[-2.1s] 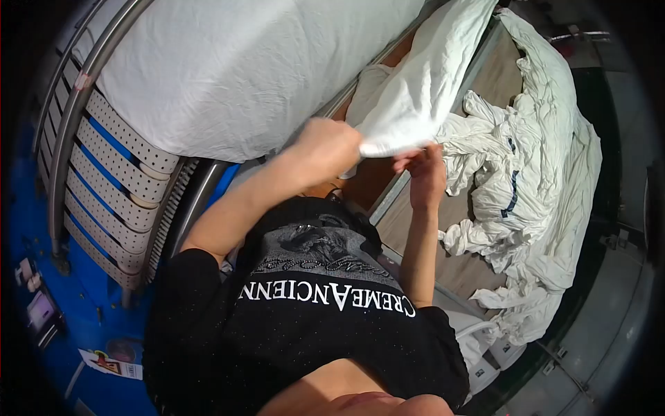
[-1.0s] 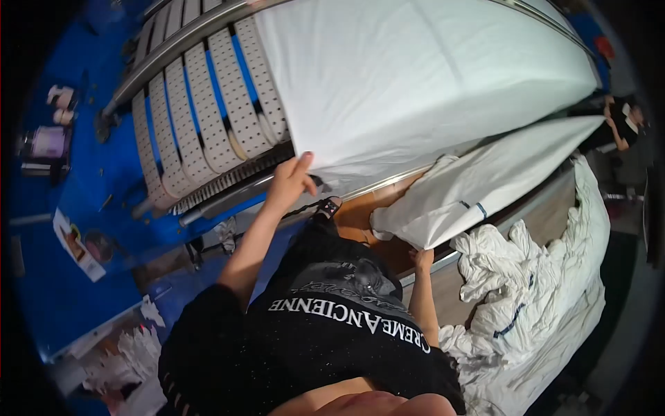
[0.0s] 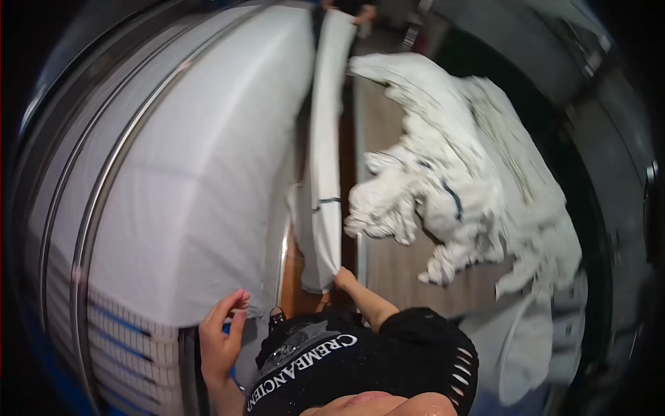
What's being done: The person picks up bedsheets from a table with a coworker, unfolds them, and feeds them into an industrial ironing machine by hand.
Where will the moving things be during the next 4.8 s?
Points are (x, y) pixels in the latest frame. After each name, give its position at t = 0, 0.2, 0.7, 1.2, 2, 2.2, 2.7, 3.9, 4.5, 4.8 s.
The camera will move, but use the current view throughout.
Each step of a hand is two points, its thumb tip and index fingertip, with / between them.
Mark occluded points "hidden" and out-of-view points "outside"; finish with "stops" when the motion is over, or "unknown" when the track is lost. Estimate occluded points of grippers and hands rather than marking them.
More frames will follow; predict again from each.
plain white bedsheet: (192, 177) (192, 177) (192, 177) (192, 177) (189, 189) (187, 201) (169, 222) (169, 218) (172, 174) (172, 174)
white bedsheet with blue stripe: (325, 166) (351, 155) (395, 165) (381, 177) (316, 197) (317, 196) (316, 205) (326, 185) (319, 196) (333, 187)
left hand: (244, 313)/(241, 294) (295, 279)/(304, 270) (333, 257)/(335, 260) (311, 225)/(317, 225) (220, 298)/(207, 296) (195, 316)/(186, 328) (201, 341)/(214, 353) (269, 345)/(276, 354) (298, 281)/(304, 283) (275, 279)/(275, 280)
right hand: (333, 278)/(333, 274) (336, 266)/(337, 265) (364, 274)/(358, 270) (360, 279)/(357, 275) (347, 285)/(348, 286) (345, 282)/(346, 283) (350, 290)/(351, 288) (352, 249)/(354, 250) (367, 286)/(369, 300) (366, 291)/(369, 297)

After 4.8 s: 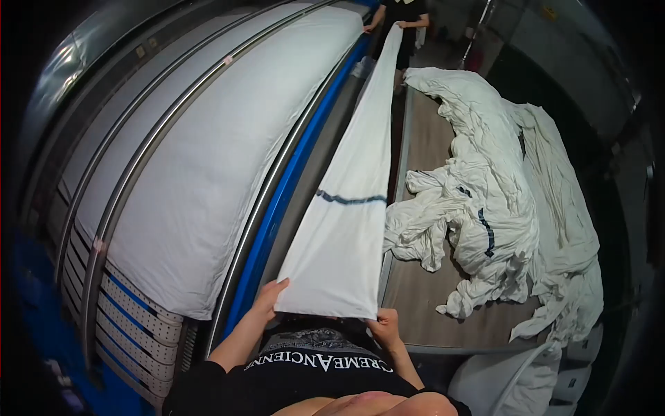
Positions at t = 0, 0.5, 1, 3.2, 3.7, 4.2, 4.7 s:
white bedsheet with blue stripe: (348, 208) (371, 171) (312, 212) (227, 158) stops
white bedsheet with thin black line: hidden hidden hidden (531, 181) (483, 179) (357, 150) (345, 198)
left hand: (285, 281)/(286, 282) (378, 290)/(372, 285) (223, 279)/(220, 283) (503, 184)/(499, 204) (398, 219)/(392, 210) (284, 254)/(275, 252) (335, 270)/(332, 250)
right hand: (365, 315)/(368, 321) (341, 316)/(348, 295) (311, 323)/(308, 318) (495, 206)/(492, 209) (526, 225)/(541, 237) (359, 220)/(357, 221) (253, 280)/(255, 280)

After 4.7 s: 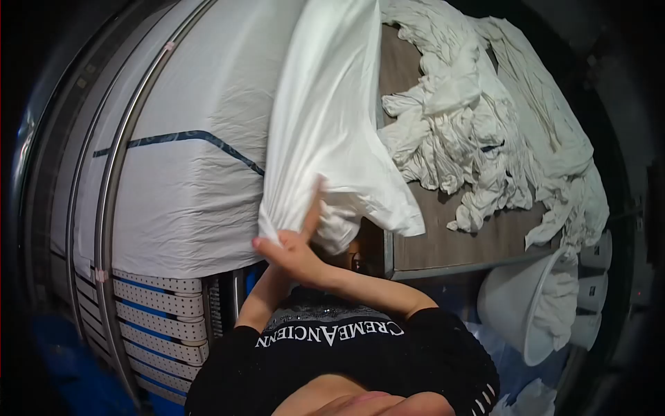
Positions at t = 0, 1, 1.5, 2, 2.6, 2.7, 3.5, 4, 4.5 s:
white bedsheet with blue stripe: (192, 151) (192, 151) (214, 166) (204, 176) (175, 174) (175, 174) (175, 174) (160, 199) (178, 193)
white bedsheet with thin black line: (327, 130) (366, 132) (332, 158) (339, 151) (335, 140) (332, 142) (329, 148) (333, 167) (329, 175)
left hand: (339, 209)/(329, 189) (312, 254)/(303, 243) (218, 275)/(229, 275) (224, 286)/(244, 298) outside unknown
right hand: (257, 246)/(260, 247) (437, 184)/(433, 187) (376, 226)/(377, 225) (378, 230)/(382, 229) (374, 221)/(377, 225) (371, 221)/(374, 225) (372, 220)/(375, 221) (363, 220)/(370, 219) (373, 217)/(377, 219)

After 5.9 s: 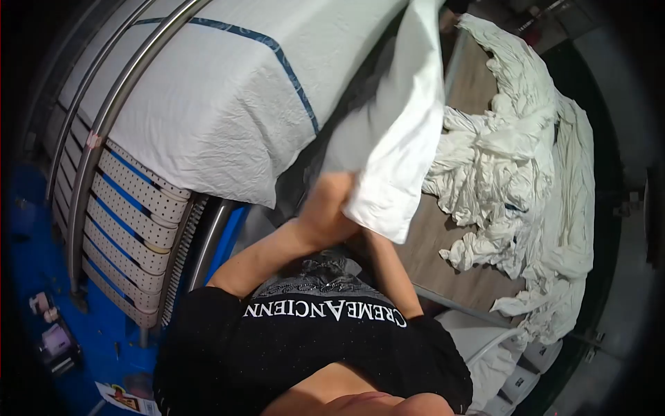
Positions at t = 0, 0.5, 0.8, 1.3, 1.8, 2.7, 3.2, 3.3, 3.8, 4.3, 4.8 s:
white bedsheet with blue stripe: (239, 94) (239, 94) (236, 103) (217, 114) outside stops
white bedsheet with thin black line: (395, 140) (382, 123) (394, 106) (391, 121) (394, 140) (406, 109) (375, 91) (378, 87) (380, 99) (361, 80) (289, 62)
left hand: (367, 198)/(371, 190) (209, 201)/(205, 205) (205, 206)/(208, 216) (275, 208)/(271, 219) (306, 218)/(302, 219) (314, 144)/(313, 162) (287, 113)/(290, 127) (307, 92)/(309, 104) (298, 117)/(304, 116) (229, 153)/(233, 144) (172, 83)/(157, 67)
right hand: (360, 186)/(357, 178) (377, 206)/(378, 197) (384, 194)/(380, 189) (396, 205)/(390, 206) (414, 209)/(406, 196) (452, 221)/(454, 227) (376, 225)/(387, 209) (367, 203)/(385, 181) (365, 207)/(369, 191) (315, 205)/(312, 186) (246, 184)/(243, 175)

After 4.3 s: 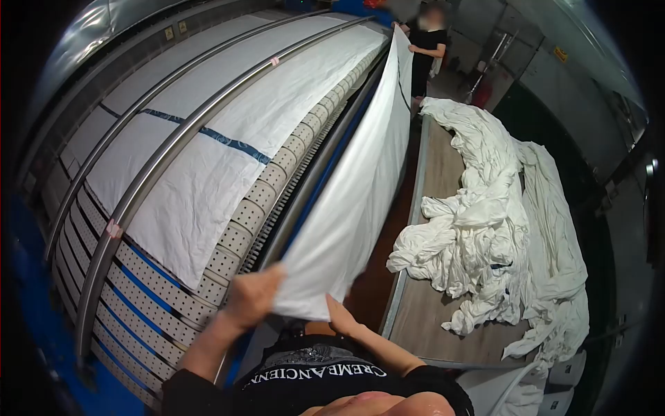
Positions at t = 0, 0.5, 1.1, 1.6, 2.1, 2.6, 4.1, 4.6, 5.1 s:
white bedsheet with thin black line: (353, 198) (301, 178) (361, 165) (300, 211) stops
white bedsheet with dark dashed pattern: hidden hidden (492, 197) (493, 205) (464, 186) (399, 164) (415, 233) (395, 238) (401, 241)
left hand: (280, 281)/(281, 274) (203, 206)/(188, 187) (263, 190)/(256, 172) (413, 205)/(414, 192) (428, 216)/(427, 221) (343, 190)/(350, 193) (399, 300)/(383, 261) (383, 267)/(392, 269) (332, 292)/(324, 285)
right hand: (330, 311)/(326, 296) (268, 298)/(265, 290) (468, 206)/(485, 219) (499, 221)/(492, 219) (469, 228)/(462, 226) (392, 252)/(383, 253) (433, 276)/(429, 273) (414, 294)/(400, 292) (427, 298)/(427, 309)

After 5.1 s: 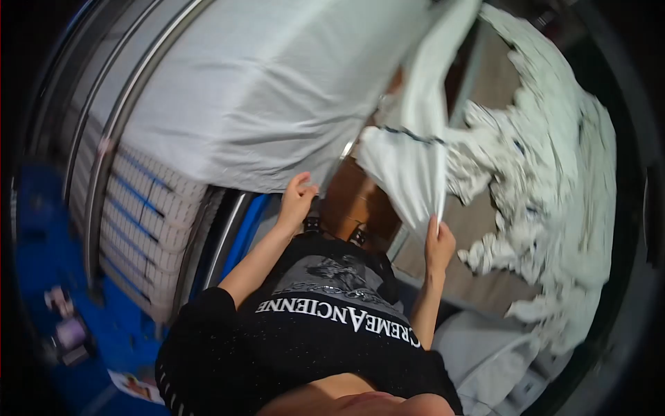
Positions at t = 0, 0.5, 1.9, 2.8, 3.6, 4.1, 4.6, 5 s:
white bedsheet with thin black line: (260, 94) (226, 110) (251, 62) (251, 62) (251, 62) (248, 88) (255, 78) (222, 69)
white bedsheet with dark dashed pattern: (416, 135) (375, 118) (381, 78) (349, 65) (382, 113) (386, 122) (382, 113) (380, 97)
left hand: (317, 185)/(313, 176) (220, 189)/(234, 200) (275, 130)/(273, 109) unknown
right hand: (435, 218)/(433, 232) (369, 218)/(381, 236) (372, 216)/(370, 216) (393, 260)/(395, 249) (358, 205)/(353, 196) (362, 235)/(361, 227) (366, 215)/(365, 209) (350, 211)/(343, 205)

